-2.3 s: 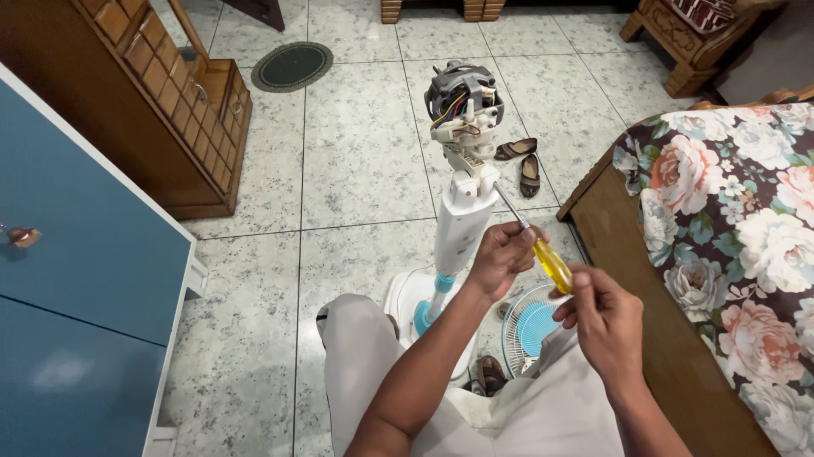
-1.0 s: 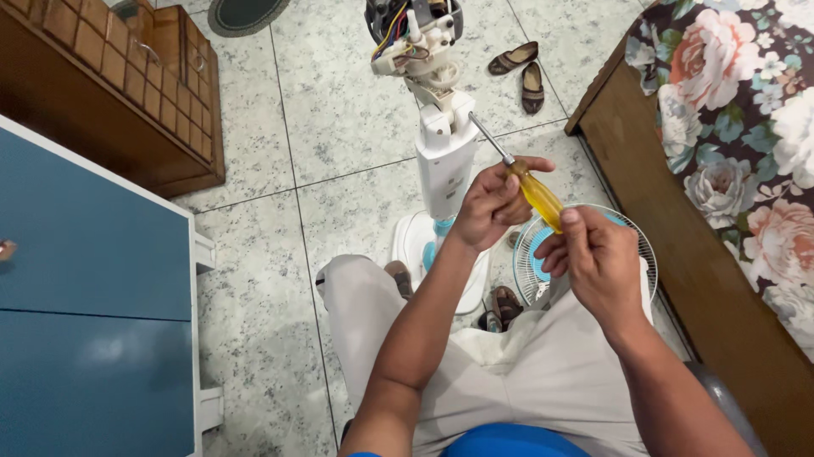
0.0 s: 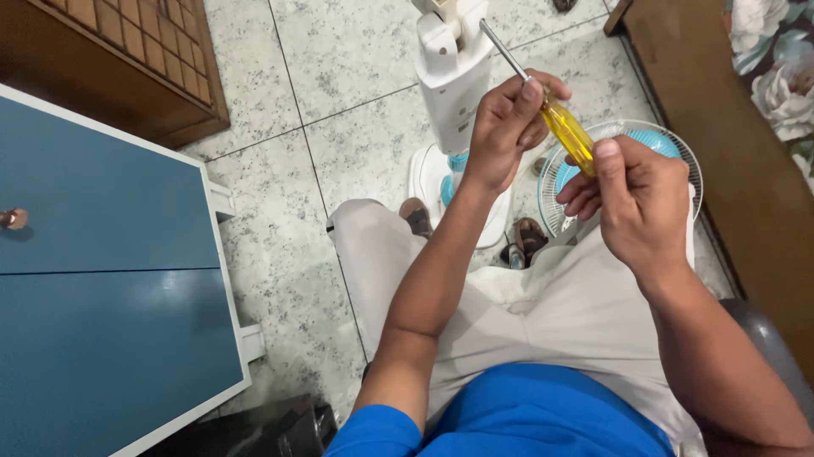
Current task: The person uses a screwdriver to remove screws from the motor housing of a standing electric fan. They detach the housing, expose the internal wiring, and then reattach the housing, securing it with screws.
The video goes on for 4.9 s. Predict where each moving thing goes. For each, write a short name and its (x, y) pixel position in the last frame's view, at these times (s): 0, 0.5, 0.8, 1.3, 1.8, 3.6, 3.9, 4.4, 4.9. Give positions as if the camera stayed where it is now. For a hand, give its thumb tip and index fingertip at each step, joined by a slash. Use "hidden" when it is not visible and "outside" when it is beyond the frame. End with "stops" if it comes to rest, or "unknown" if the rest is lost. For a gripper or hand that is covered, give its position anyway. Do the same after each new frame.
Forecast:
yellow-handled screwdriver: (547, 104) (522, 159) (502, 206) (495, 202) (478, 164) (521, 204) (520, 210) (523, 214) (526, 196)
white standing fan with exposed motor: (455, 95) (455, 95) (455, 95) (455, 95) (455, 95) hidden (414, 31) (411, 27) (416, 42)
left hand: (529, 87)/(556, 100) (520, 122)/(537, 166) (488, 177)/(519, 214) (462, 172)/(501, 211) (430, 135)/(487, 176) unknown
right hand: (601, 139)/(574, 168) (605, 175)/(580, 185) (528, 205)/(536, 196) (521, 292)/(521, 218) (518, 273)/(516, 181) (570, 243)/(553, 209) (569, 245)/(553, 215) (576, 249)/(555, 218) (575, 236)/(560, 203)

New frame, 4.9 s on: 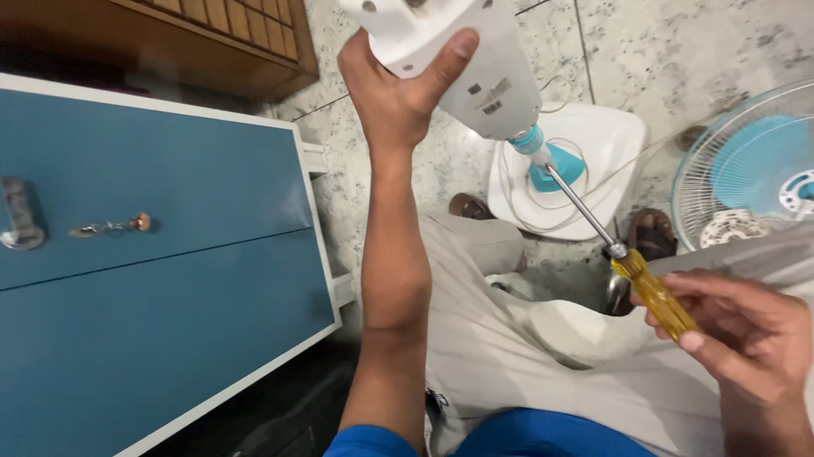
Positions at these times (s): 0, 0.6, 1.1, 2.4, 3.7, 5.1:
yellow-handled screwdriver: (627, 263) (681, 277) (689, 302) (735, 256) hidden (532, 252)
white standing fan with exposed motor: (478, 76) (489, 134) (494, 152) (494, 152) (483, 131) (470, 139)
small metal screw: hidden hidden (596, 305) (636, 249) hidden hidden
left hand: (469, 50)/(444, 24) (497, 138)/(457, 101) (403, 196)/(437, 198) (556, 236)/(591, 197) (484, 146)/(443, 95) (477, 155)/(433, 102)
right hand: (688, 339)/(678, 284) (643, 334)/(643, 296) (602, 302)/(609, 292) (646, 254)/(653, 253) (559, 27)/(583, 69) (530, 273)/(537, 219)

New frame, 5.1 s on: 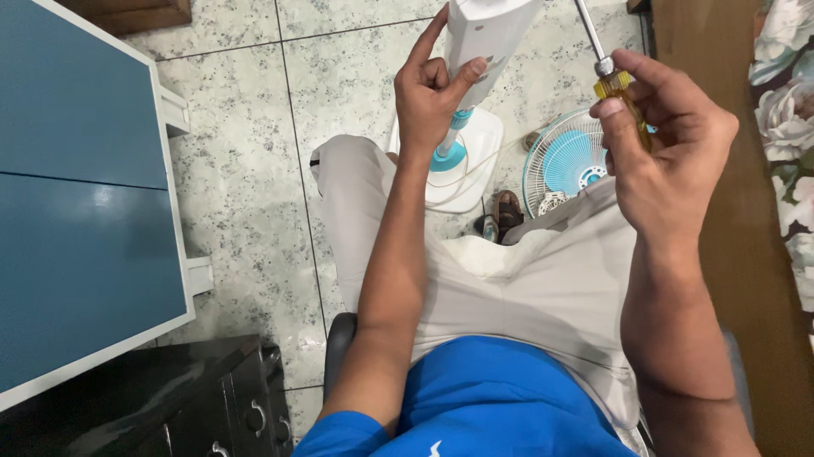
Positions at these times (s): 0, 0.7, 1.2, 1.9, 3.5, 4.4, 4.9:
yellow-handled screwdriver: (610, 83) (614, 75) (610, 61) (604, 72) (620, 61) (626, 55) (610, 61)
white standing fan with exposed motor: (483, 48) (483, 47) (485, 44) (509, 42) (514, 47) (467, 61) (467, 61)
left hand: (481, 67)/(444, 15) (481, 64)/(443, 11) (484, 62)/(440, 6) outside outside (579, 13)/(577, 44) (595, 12)/(604, 31)
right hand: (608, 98)/(620, 57) (609, 91)/(621, 51) (614, 81)/(613, 46) (609, 83)/(604, 54) (646, 49)/outside (638, 94)/(640, 64) (609, 127)/(628, 85)

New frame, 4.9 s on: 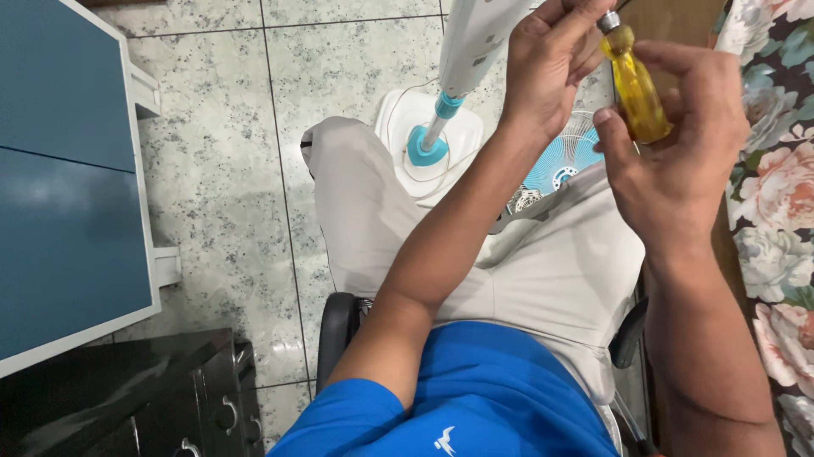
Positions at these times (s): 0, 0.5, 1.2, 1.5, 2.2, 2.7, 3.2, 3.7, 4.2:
yellow-handled screwdriver: (617, 41) (635, 32) (620, 39) (620, 36) (622, 54) (620, 44) (616, 45) (614, 44) (610, 38)
white standing fan with exposed motor: (476, 38) (492, 49) (476, 36) stops
left hand: outside/(606, 18) outside outside/(626, 7) (594, 25)/(640, 25) (639, 14)/(631, 36) (622, 12)/(623, 28) (614, 16)/(615, 35) (611, 12)/(615, 31) (605, 11)/(617, 25)
right hand: (618, 99)/(643, 55) (663, 70)/(660, 39) (634, 73)/(654, 65) (650, 73)/(644, 49) (626, 115)/(672, 69) (634, 109)/(665, 70) (634, 112)/(661, 72) (627, 114)/(657, 72) (628, 110)/(658, 65)

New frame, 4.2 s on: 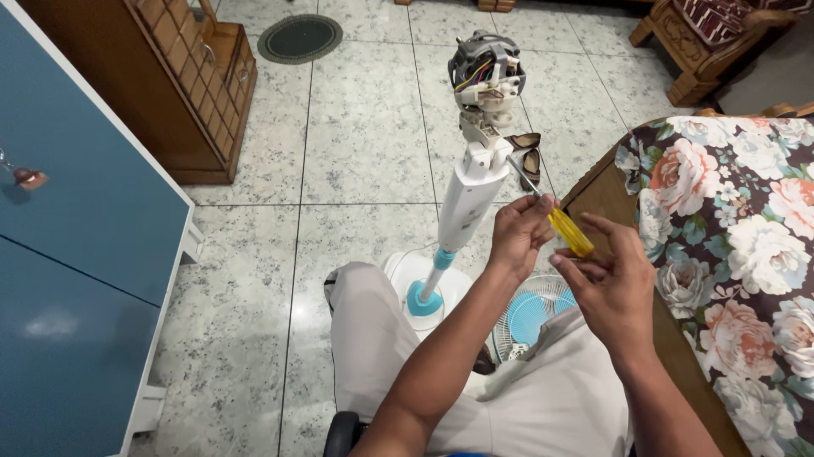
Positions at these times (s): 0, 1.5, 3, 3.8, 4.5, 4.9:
yellow-handled screwdriver: (551, 211) (561, 201) (552, 207) (493, 268) (489, 275) (493, 277)
left hand: (546, 197)/(555, 205) (501, 180)/(476, 149) (492, 193)/(476, 157) (460, 247)/(483, 245) (460, 249)/(483, 250) (464, 252)/(483, 251)
right hand: (568, 250)/(579, 225) (579, 217)/(583, 216) (548, 208)/(537, 195) (478, 272)/(487, 267) (477, 278)/(486, 279) (478, 279)/(484, 278)

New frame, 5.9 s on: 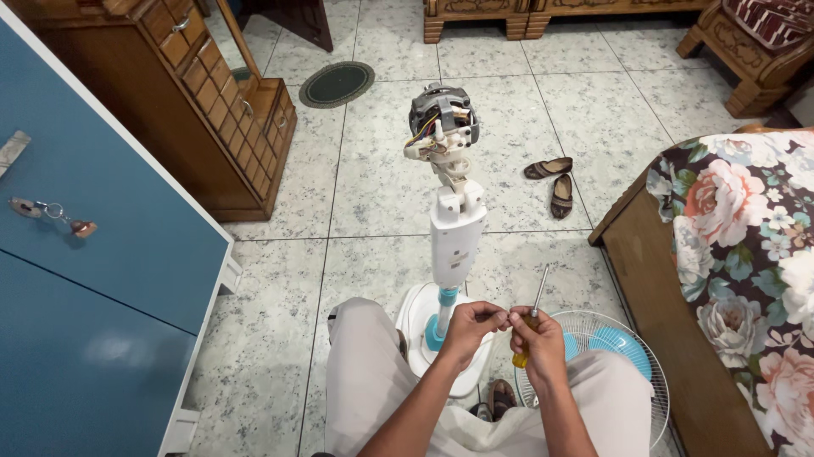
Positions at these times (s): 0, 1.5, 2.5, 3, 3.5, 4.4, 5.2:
yellow-handled screwdriver: (532, 320) (527, 322) (525, 320) (527, 320) (533, 306) (492, 220) (493, 206)
left hand: (502, 314)/(506, 315) (476, 302)/(482, 310) (488, 298)/(489, 303) (490, 295)/(492, 309) (444, 270)/(448, 271) (422, 262)/(431, 266) (426, 262)/(434, 267)
right hand: (514, 315)/(512, 312) (511, 317)/(508, 318) (506, 320)/(506, 321) (508, 318)/(508, 318) (508, 303)/(509, 304) (476, 220)/(480, 217) (473, 212)/(483, 207)

